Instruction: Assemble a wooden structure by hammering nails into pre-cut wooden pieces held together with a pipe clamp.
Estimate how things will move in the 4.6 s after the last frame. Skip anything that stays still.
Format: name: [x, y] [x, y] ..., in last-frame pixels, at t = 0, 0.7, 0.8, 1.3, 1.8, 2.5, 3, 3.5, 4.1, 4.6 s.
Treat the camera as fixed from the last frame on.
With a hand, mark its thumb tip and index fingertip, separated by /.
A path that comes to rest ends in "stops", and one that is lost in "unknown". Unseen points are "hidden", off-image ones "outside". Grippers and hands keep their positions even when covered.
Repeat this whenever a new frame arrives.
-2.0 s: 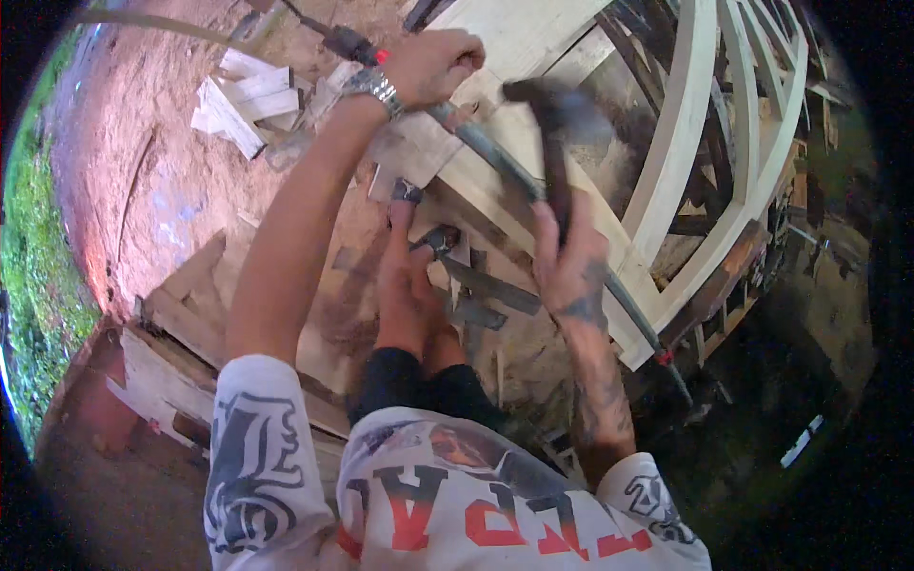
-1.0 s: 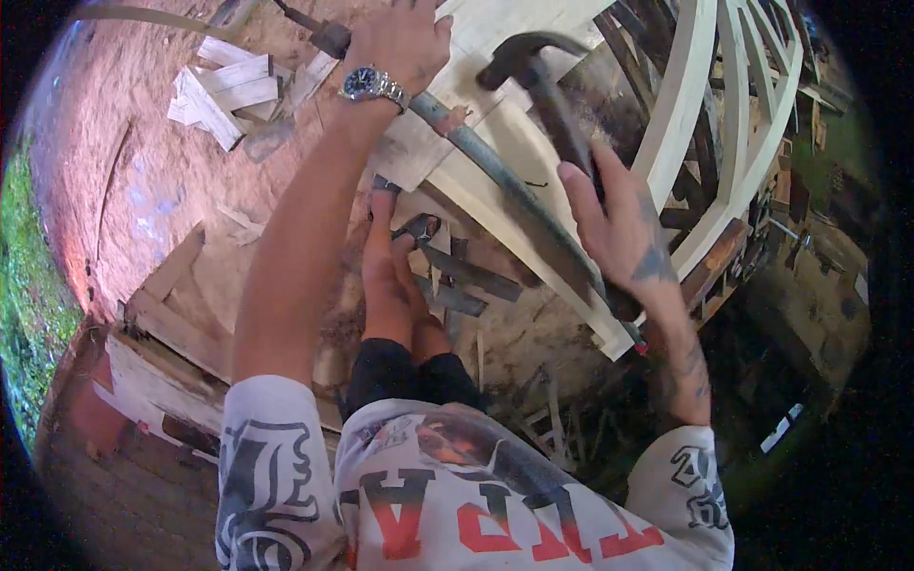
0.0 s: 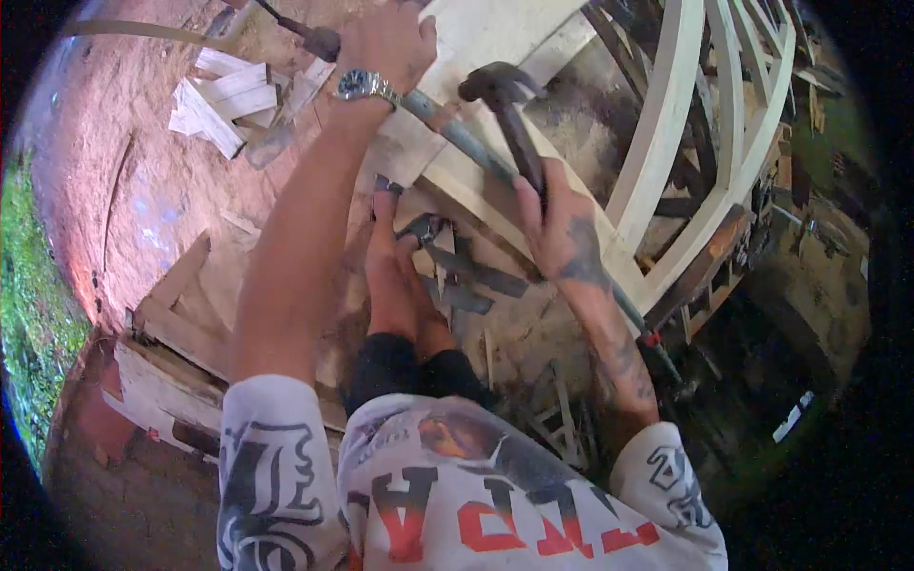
claw hammer with dark handle: [520, 140] [509, 132] [571, 137] [522, 161] [555, 296] [525, 353] [557, 377] [563, 363] [580, 361] [588, 367]
left hand: [431, 14]/[405, 11] [422, 9]/[392, 6] [438, 14]/[410, 12] [433, 14]/[410, 2] [441, 23]/[431, 0] [567, 217]/[574, 212] [590, 305]/[600, 308] [598, 302]/[615, 277] stops
right hand: [525, 185]/[539, 168] [506, 178]/[519, 163] [552, 177]/[562, 159] [516, 188]/[533, 176] [536, 309]/[545, 304] [518, 358]/[511, 351] [554, 374]/[545, 376] [559, 365]/[555, 363] [572, 364]/[572, 358] [580, 369]/[588, 364]

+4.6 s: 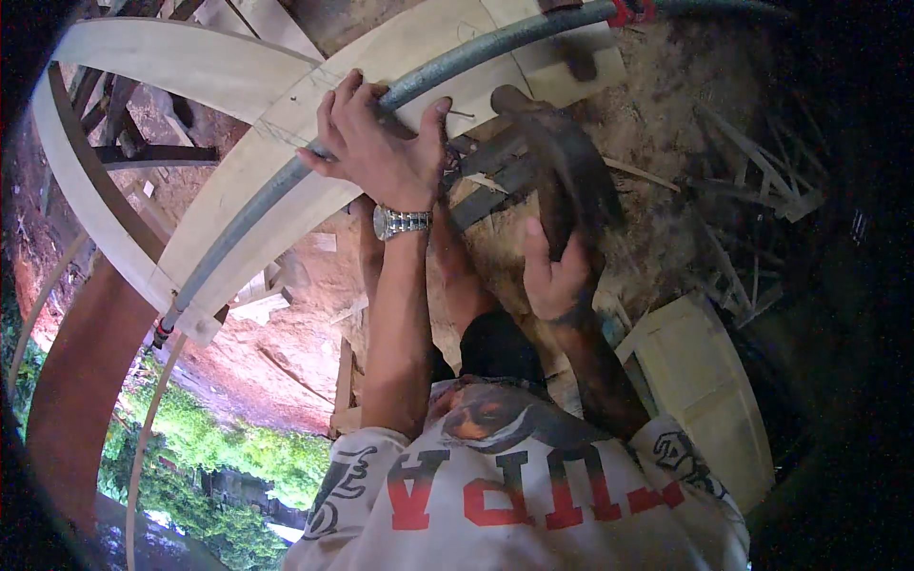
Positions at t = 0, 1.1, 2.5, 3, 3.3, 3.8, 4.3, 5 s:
claw hammer with dark handle: [554, 193] [518, 177] [556, 184] [572, 273] [540, 346] [520, 329] [564, 262] [738, 166]
left hand: [445, 99]/[379, 83] [444, 99]/[383, 86] [440, 113]/[448, 94] [430, 117]/[433, 98] [408, 88]/[404, 66] [329, 40]/[322, 49] [376, 28]/[360, 29] [383, 9]/[374, 16]
right hand: [528, 219]/[553, 184] [514, 205]/[533, 175] [544, 208]/[562, 188] [580, 261]/[566, 261] [557, 329]/[549, 328] [548, 310]/[532, 306] [570, 250]/[549, 261] [697, 105]/[694, 106]

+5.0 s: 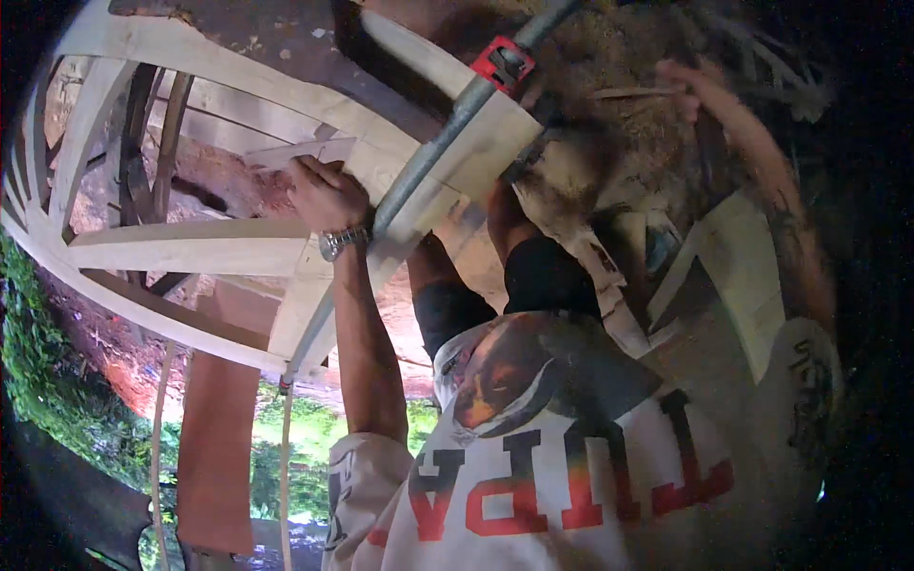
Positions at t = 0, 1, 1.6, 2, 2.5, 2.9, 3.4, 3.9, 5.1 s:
claw hammer with dark handle: [710, 143] [608, 242] [523, 297] [492, 259] [475, 262] [489, 256] [483, 261] [475, 265] [466, 255]
left hand: [323, 160]/[321, 163] [313, 211]/[314, 202] [405, 232]/[400, 220] [398, 232]/[393, 232] [401, 230]/[392, 228] [401, 235]/[403, 226] [393, 230]/[389, 217] stops
right hand: [651, 86]/[652, 79] [584, 249]/[591, 246] [503, 311]/[516, 301] [477, 286]/[487, 261] [471, 288]/[485, 259] [480, 283]/[496, 254] [472, 285]/[487, 256] [467, 291]/[484, 263] [463, 280]/[479, 260]

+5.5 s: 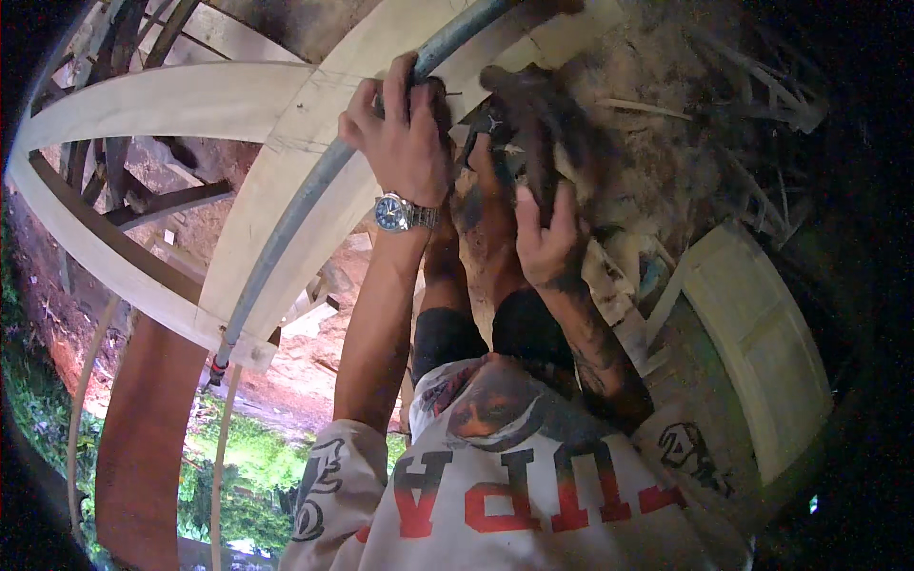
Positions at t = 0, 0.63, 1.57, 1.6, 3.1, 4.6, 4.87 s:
claw hammer with dark handle: [540, 160] [520, 156] [551, 130] [555, 132] [558, 124] [551, 122] [550, 116]
left hand: [426, 103]/[428, 85] [426, 106]/[430, 85] [446, 111]/[434, 96] [446, 112]/[435, 97] [460, 107]/[452, 99] [471, 116]/[461, 117] [436, 110]/[422, 115]
right hand: [523, 190]/[539, 173] [508, 188]/[526, 162] [553, 164]/[561, 137] [555, 162]/[563, 134] [556, 148]/[568, 123] [561, 150]/[566, 122] [558, 145]/[560, 114]

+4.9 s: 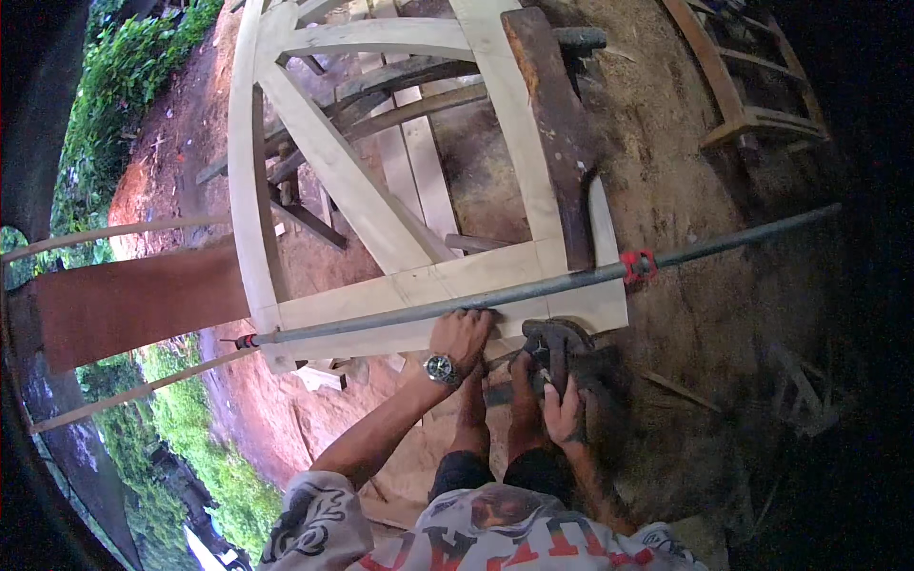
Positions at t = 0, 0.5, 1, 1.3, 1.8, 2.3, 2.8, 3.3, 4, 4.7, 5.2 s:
claw hammer with dark handle: [558, 365] [565, 364] [565, 367] [563, 368] [570, 373] [566, 369] [513, 369] [460, 338] [335, 378] [241, 456] [277, 528]
small metal nail: hidden hidden hidden [464, 338] [468, 369] hidden hidden hidden hidden hidden hidden
left hand: [489, 324]/[481, 321] [509, 324]/[503, 318] [524, 367]/[523, 354] [465, 339]/[468, 324] [463, 361]/[470, 356] [405, 391]/[411, 386] [389, 407]/[387, 397] [404, 424]/[405, 418] [395, 462]/[401, 456] [394, 521]/[399, 521] [367, 532]/[371, 532]
right hand: [547, 386]/[568, 368] [545, 387]/[571, 370] [555, 382]/[568, 368] [553, 380]/[552, 370] [562, 382]/[558, 377] [542, 384]/[558, 378] [515, 404]/[520, 374] [474, 362]/[475, 332] [351, 392]/[348, 376] [237, 456]/[242, 452] [270, 519]/[275, 527]

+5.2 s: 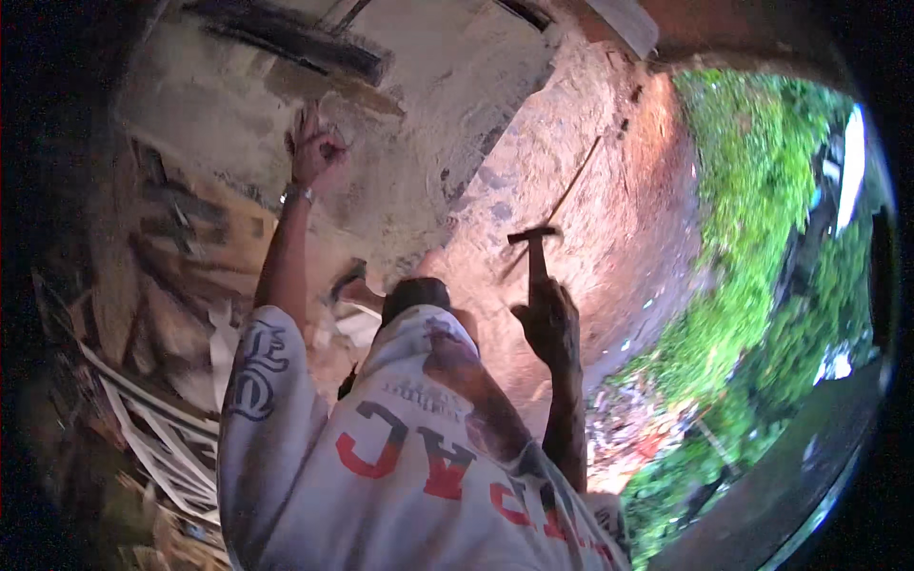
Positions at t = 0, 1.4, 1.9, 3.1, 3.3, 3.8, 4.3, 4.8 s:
claw hammer with dark handle: [537, 271] [404, 6] [390, 55] outside outside [477, 67] [463, 119] [449, 189]
left hand: [347, 147]/[341, 145] [344, 168]/[334, 165] [344, 161]/[332, 160] [397, 123]/[384, 119] [419, 104]/[395, 98] [497, 172]/[501, 150] [327, 392]/[327, 385] [265, 423]/[265, 420]
right hand: [516, 306]/[533, 281] outside [430, 81]/[426, 68] outside outside outside/[515, 0] [488, 88]/[471, 56] [421, 208]/[412, 177]

